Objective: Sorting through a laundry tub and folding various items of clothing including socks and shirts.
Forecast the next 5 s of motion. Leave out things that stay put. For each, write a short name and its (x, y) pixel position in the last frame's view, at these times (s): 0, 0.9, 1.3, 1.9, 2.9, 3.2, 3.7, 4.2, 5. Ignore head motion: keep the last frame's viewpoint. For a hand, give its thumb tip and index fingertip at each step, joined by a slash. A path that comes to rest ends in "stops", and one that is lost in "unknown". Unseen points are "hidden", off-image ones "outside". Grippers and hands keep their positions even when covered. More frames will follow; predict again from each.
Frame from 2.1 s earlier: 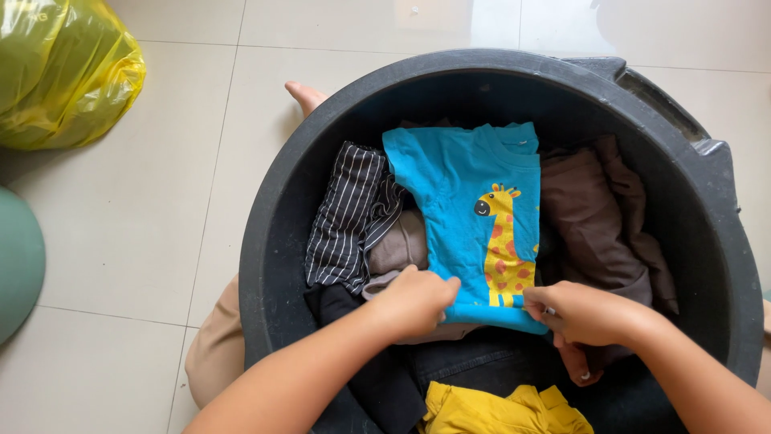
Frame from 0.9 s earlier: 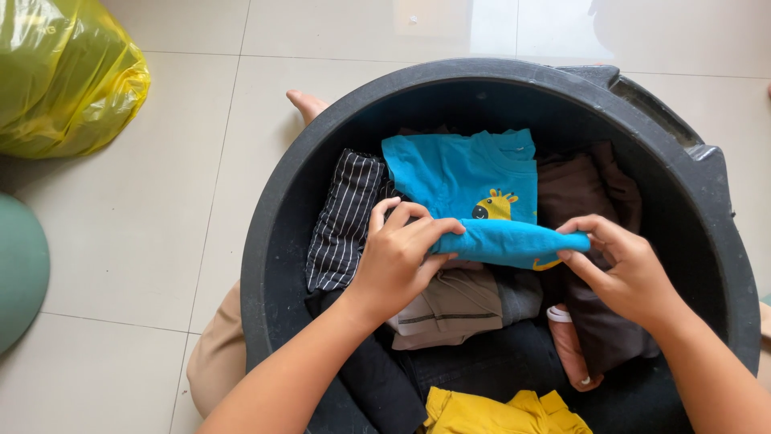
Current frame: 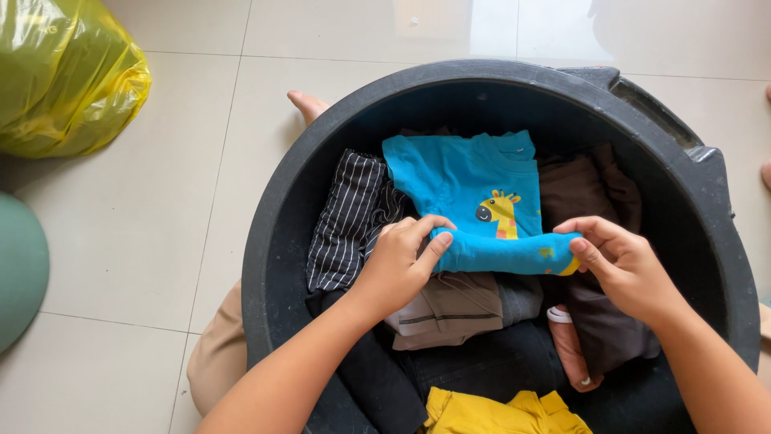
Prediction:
blue giraffe T-shirt: (482, 215) (483, 214) (484, 214) (483, 217) (484, 208) (484, 208) (481, 208) (478, 212) (489, 275)
left hand: (448, 238)/(450, 231) (445, 234)/(452, 229) (460, 277)/(448, 232) (461, 261)/(440, 236) (438, 234)/(443, 209) (451, 245)/(448, 217) (438, 243)/(443, 206) (438, 231)/(433, 210) (459, 241)/(445, 223)
right hand: (572, 245)/(558, 234) (565, 265)/(555, 237) (558, 267)/(548, 226) (553, 262)/(548, 245) (556, 263)/(548, 221) (557, 255)/(550, 233) (555, 248)/(545, 223) (542, 261)/(539, 239) (542, 281)/(515, 267)

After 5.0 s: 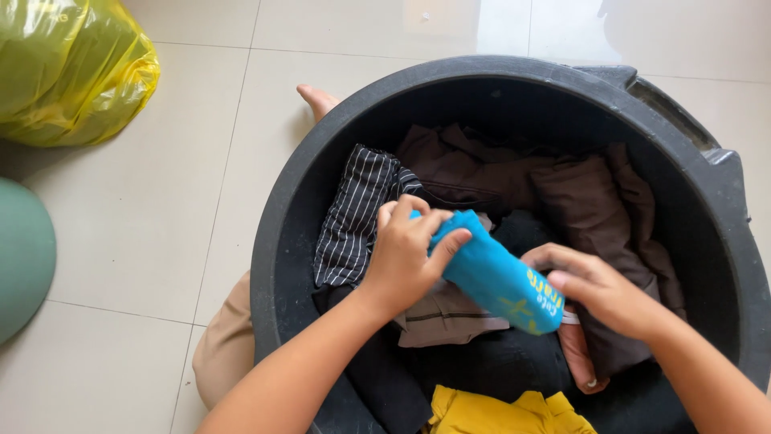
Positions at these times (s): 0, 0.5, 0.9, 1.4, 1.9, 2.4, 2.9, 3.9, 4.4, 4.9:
blue giraffe T-shirt: (496, 272) (497, 269) (501, 270) (490, 283) (491, 260) (467, 262) (457, 289) (493, 298) (484, 289) (453, 155)
left hand: (467, 237)/(452, 219) (463, 236)/(456, 199) (490, 274)/(480, 222) (468, 249)/(512, 253) (461, 240)/(467, 211) (446, 228)/(466, 226) (451, 244)/(463, 235) (450, 271)/(463, 262) (436, 282)/(462, 270) (420, 162)/(432, 159)
right hand: (550, 278)/(522, 264) (534, 262)/(513, 240) (521, 265)/(499, 269) (500, 272)/(504, 248) (490, 290)/(496, 248) (490, 288)/(483, 271) (484, 339)/(467, 265) (525, 326)/(497, 287) (536, 313)/(505, 276) (491, 170)/(476, 155)

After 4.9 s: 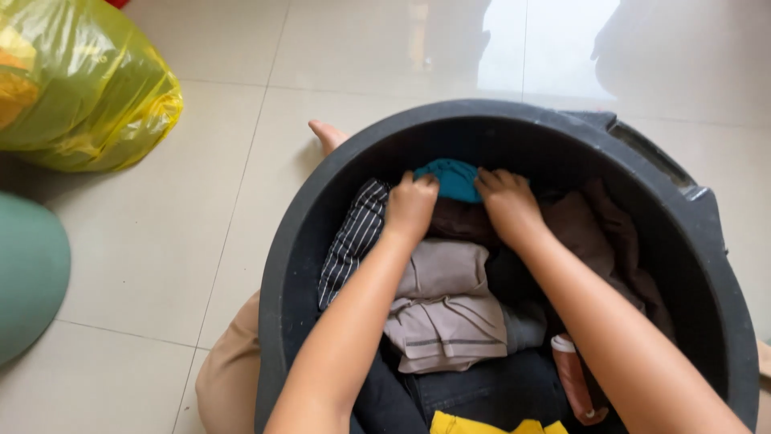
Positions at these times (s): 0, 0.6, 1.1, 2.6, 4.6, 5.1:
blue giraffe T-shirt: (454, 181) (475, 160) stops
gray T-shirt with yellow lettering: hidden hidden hidden outside (540, 261) (552, 204)
left hand: (424, 187)/(435, 183) (469, 237)/(436, 171) (471, 245)/(436, 176) (603, 363)/(634, 298) (445, 194)/(445, 190) (396, 200)/(403, 184)
right hand: (490, 195)/(476, 181) (478, 221)/(489, 182) (523, 222)/(516, 182) outside/(729, 257) unknown

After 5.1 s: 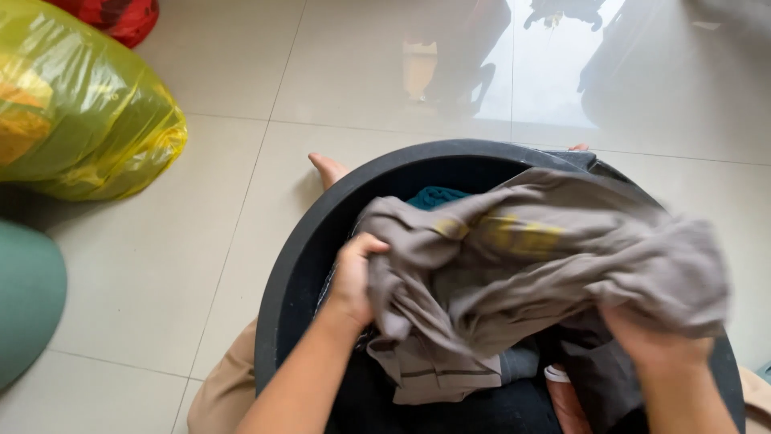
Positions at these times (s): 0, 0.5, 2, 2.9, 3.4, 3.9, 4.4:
gray T-shirt with yellow lettering: (536, 263) (503, 273) (449, 321) (447, 326) (453, 324) (491, 269) (489, 284)
left hand: (384, 246)/(392, 227) (296, 221)/(313, 201) (337, 314)/(388, 276) (309, 229)/(344, 164) (365, 227)/(357, 181) (289, 196)/(267, 163) (258, 201)/(272, 209)

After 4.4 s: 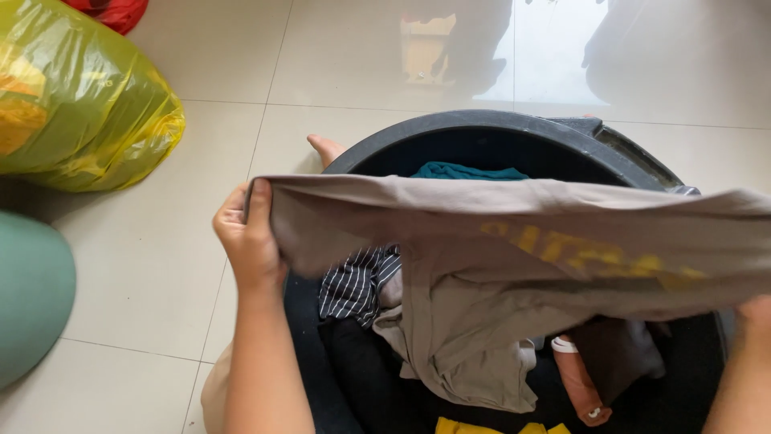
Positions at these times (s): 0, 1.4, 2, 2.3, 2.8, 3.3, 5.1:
gray T-shirt with yellow lettering: (494, 259) (471, 253) (551, 252) (539, 270) (552, 306) (503, 308) (496, 396)
left hand: (261, 183)/(275, 192) (291, 180)/(283, 187) (460, 266)/(447, 264) (392, 276)/(404, 260) (495, 311)/(500, 201) (420, 205)/(418, 201) unknown
right hand: (753, 212)/(737, 199) (617, 181)/(616, 190) (702, 197)/(674, 179) (747, 200)/(721, 184) (682, 313)/(596, 250) (701, 388)/(673, 349) unknown

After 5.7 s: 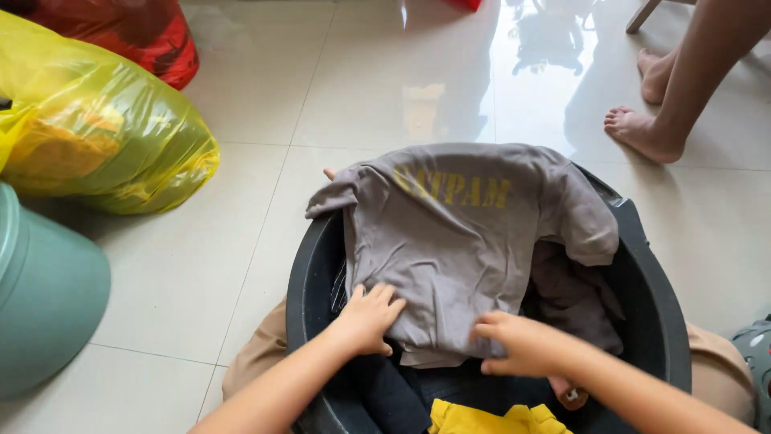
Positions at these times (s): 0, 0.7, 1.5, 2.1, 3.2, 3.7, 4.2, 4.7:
gray T-shirt with yellow lettering: (452, 241) (454, 231) (447, 236) (445, 240) (454, 256) (478, 295) (482, 326) (472, 327)
left hand: (387, 351)/(398, 309) (416, 287)/(410, 277) (395, 305)/(400, 272) (390, 290)/(396, 287) (403, 320)/(407, 309) (449, 396)/(445, 352) (372, 350)/(387, 329) (339, 430)/(340, 427)
right hand: (489, 361)/(482, 336) (499, 279)/(489, 271) (450, 337)/(450, 309) (484, 305)/(474, 297) (542, 317)/(535, 329) (568, 417)/(568, 362) (660, 412)/(647, 402) (706, 349)/(680, 339)

